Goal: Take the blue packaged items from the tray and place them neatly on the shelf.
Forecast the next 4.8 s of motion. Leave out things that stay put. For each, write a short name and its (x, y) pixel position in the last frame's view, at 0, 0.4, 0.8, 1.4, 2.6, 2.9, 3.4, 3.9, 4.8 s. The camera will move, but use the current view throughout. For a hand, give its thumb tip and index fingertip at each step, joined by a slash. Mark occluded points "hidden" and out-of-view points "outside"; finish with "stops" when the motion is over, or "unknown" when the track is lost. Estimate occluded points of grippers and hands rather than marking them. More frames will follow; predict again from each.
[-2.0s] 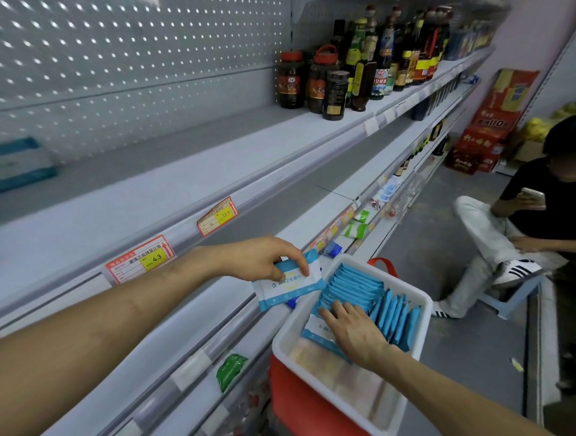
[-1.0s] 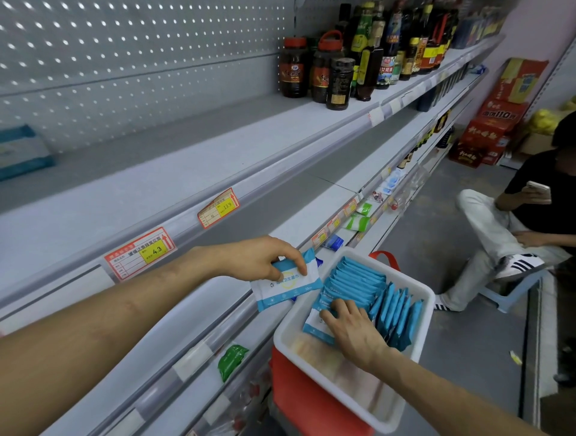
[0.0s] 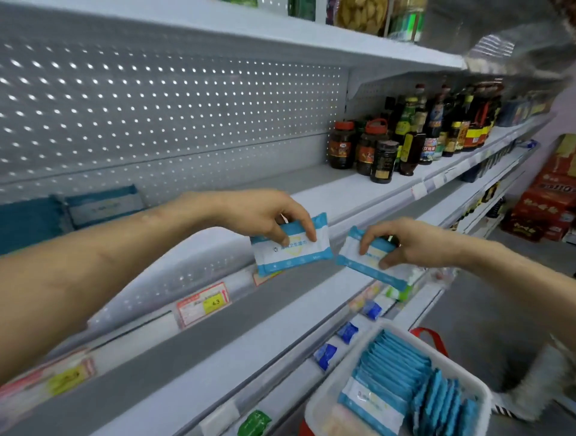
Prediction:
blue and white wipes packet: (292, 245) (160, 196) (98, 199) (105, 212) hidden hidden hidden hidden hidden
blue and white wipes packet: (373, 259) (274, 200) (184, 209) (168, 204) (100, 216) (110, 215) (121, 220) stops
blue and white wipes packet: (372, 405) (372, 405) (372, 405) (372, 405) (372, 405) (372, 405) (372, 405) (372, 405) (357, 400)
left hand: (284, 239)/(309, 234) (156, 192)/(181, 184) (81, 195)/(116, 194) (81, 203)/(114, 205) (43, 181)/(65, 181) (73, 183)/(94, 182) (285, 221)/(303, 220) (360, 333)/(377, 335) (342, 337)/(356, 339)
right hand: (377, 263)/(360, 249) (281, 204)/(262, 195) (204, 204)/(177, 208) (195, 195)/(162, 205) (131, 211)/(103, 212) (157, 201)/(131, 200) (345, 238)/(324, 230) (405, 383)/(389, 360) (378, 423)/(369, 398)

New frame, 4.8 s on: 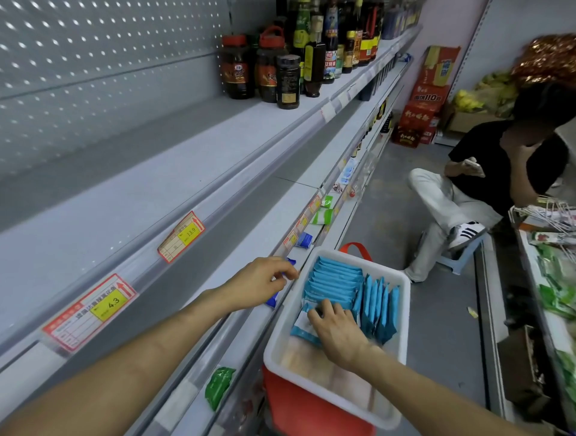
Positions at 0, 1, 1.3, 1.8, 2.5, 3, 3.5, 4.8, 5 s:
blue and white wipes packet: (309, 327) (373, 281) (406, 280) (411, 292) (417, 294) (370, 221) (246, 135) outside outside
blue and white wipes packet: hidden (327, 314) (332, 321) (331, 330) (327, 345) (311, 234) (98, 134) outside hidden
left hand: (283, 279)/(297, 276) (308, 300)/(325, 299) (317, 312)/(334, 309) (316, 327)/(332, 324) (319, 344)/(332, 349) (292, 225)/(316, 229) (82, 139)/(115, 129) outside outside
right hand: (329, 337)/(318, 320) (387, 295)/(373, 283) (415, 292)/(402, 278) (415, 302)/(402, 287) (421, 303)/(408, 291) (372, 225)/(354, 216) (260, 134)/(237, 136) outside outside

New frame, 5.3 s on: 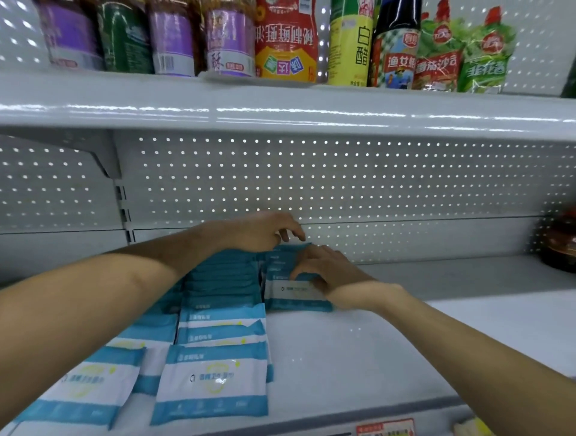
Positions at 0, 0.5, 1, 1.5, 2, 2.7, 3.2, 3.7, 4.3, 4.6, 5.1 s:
blue and white wipes packet: (297, 292) (349, 322) stops
left hand: (271, 236)/(299, 237) (477, 282)/(512, 285) outside outside outside outside outside outside outside outside outside
right hand: (316, 279)/(294, 277) (556, 351)/(517, 326) outside outside outside outside outside unknown

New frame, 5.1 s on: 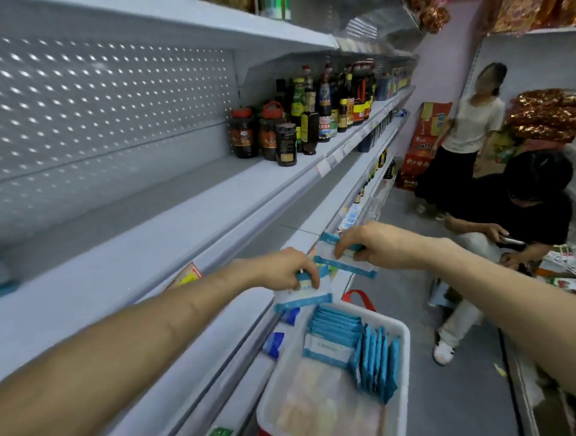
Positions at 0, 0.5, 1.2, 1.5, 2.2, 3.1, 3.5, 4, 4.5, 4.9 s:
blue and white wipes packet: (346, 256) (208, 196) (3, 268) outside outside hidden hidden hidden hidden hidden
blue and white wipes packet: (303, 289) (107, 212) outside outside hidden hidden hidden hidden hidden hidden
blue and white wipes packet: (328, 350) (328, 350) (328, 350) (328, 350) (328, 350) (328, 350) (328, 350) (328, 350) (328, 350) (338, 355)
left hand: (290, 282)/(309, 283) (101, 214)/(127, 203) outside outside outside (151, 210)/(164, 200) (270, 218)/(282, 211) (320, 316)/(333, 310) (328, 345)/(343, 332) (323, 348)/(346, 345)
right hand: (353, 253)/(334, 251) (223, 195)/(208, 201) (34, 251)/(11, 272) outside outside (186, 231)/(168, 221) (297, 242)/(288, 229) (356, 327)/(349, 311) (392, 351)/(381, 333) (393, 343)/(382, 326)

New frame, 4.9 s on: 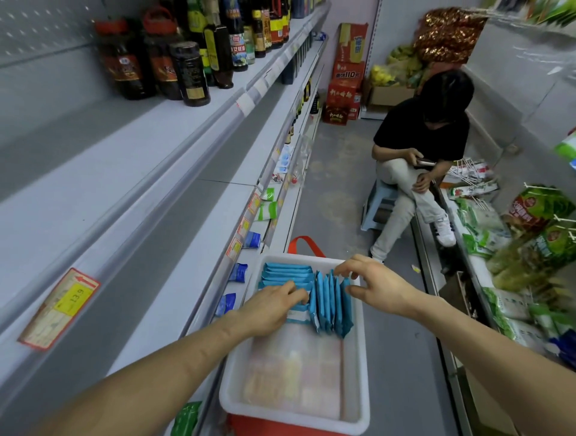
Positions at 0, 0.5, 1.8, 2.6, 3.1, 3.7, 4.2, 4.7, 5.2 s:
blue and white wipes packet: (295, 311) (289, 315) (218, 292) (216, 288) (111, 233) outside outside hidden hidden
blue and white wipes packet: hidden hidden (279, 299) (283, 280) (256, 203) (11, 209) outside outside outside
left hand: (280, 309)/(302, 300) (278, 316)/(299, 312) (201, 300)/(230, 284) (201, 289)/(232, 274) (82, 239)/(132, 216) outside outside unknown
right hand: (348, 288)/(335, 274) (343, 293)/(329, 279) (288, 297)/(271, 287) (299, 273)/(279, 282) (268, 191)/(247, 207) outside outside outside outside

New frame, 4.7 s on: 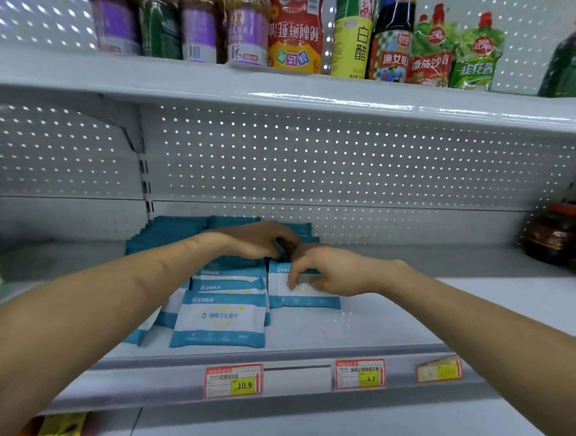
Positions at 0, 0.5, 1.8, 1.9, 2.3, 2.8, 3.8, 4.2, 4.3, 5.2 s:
left hand: (282, 253)/(299, 255) (320, 245)/(349, 237) outside outside outside outside outside outside outside outside
right hand: (318, 280)/(292, 287) (345, 286)/(320, 284) outside outside outside outside outside outside outside outside

